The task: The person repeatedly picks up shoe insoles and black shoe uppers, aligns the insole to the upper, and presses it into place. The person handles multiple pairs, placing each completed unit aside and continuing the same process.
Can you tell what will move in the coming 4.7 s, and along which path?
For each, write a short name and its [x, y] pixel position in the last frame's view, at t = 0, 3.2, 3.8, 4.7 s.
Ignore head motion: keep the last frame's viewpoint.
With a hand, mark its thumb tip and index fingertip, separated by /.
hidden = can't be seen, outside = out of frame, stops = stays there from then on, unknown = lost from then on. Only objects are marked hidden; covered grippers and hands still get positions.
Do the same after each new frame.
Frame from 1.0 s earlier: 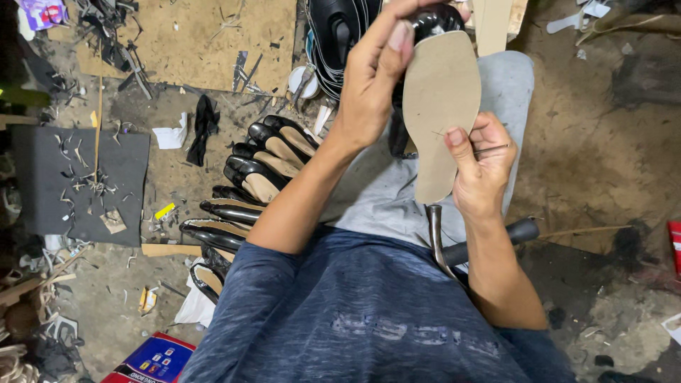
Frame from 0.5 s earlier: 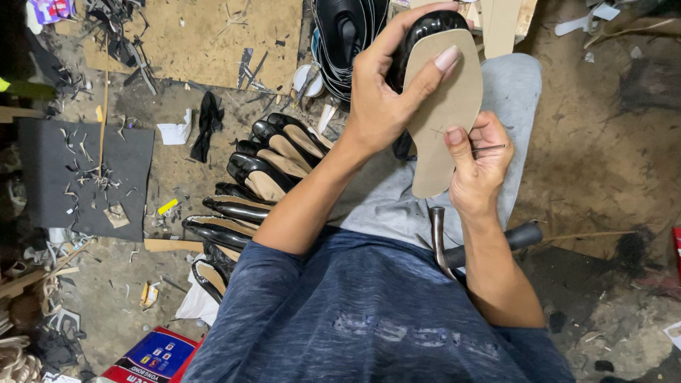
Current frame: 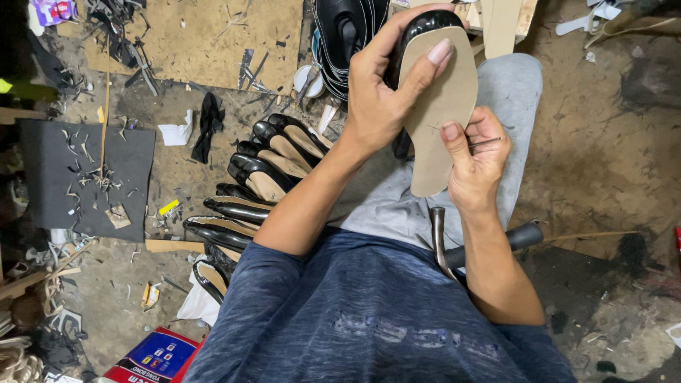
beige insole: [437, 109] [373, 78] [465, 131] [475, 111]
glossy black shoe upper: [394, 74] [399, 77] [430, 146] [471, 141]
thin metal nail: [485, 141] hidden [450, 190] [460, 167]
right hand: [447, 123]/[451, 123] [399, 148]/[409, 136] [426, 193]/[469, 140] [425, 183]/[482, 119]

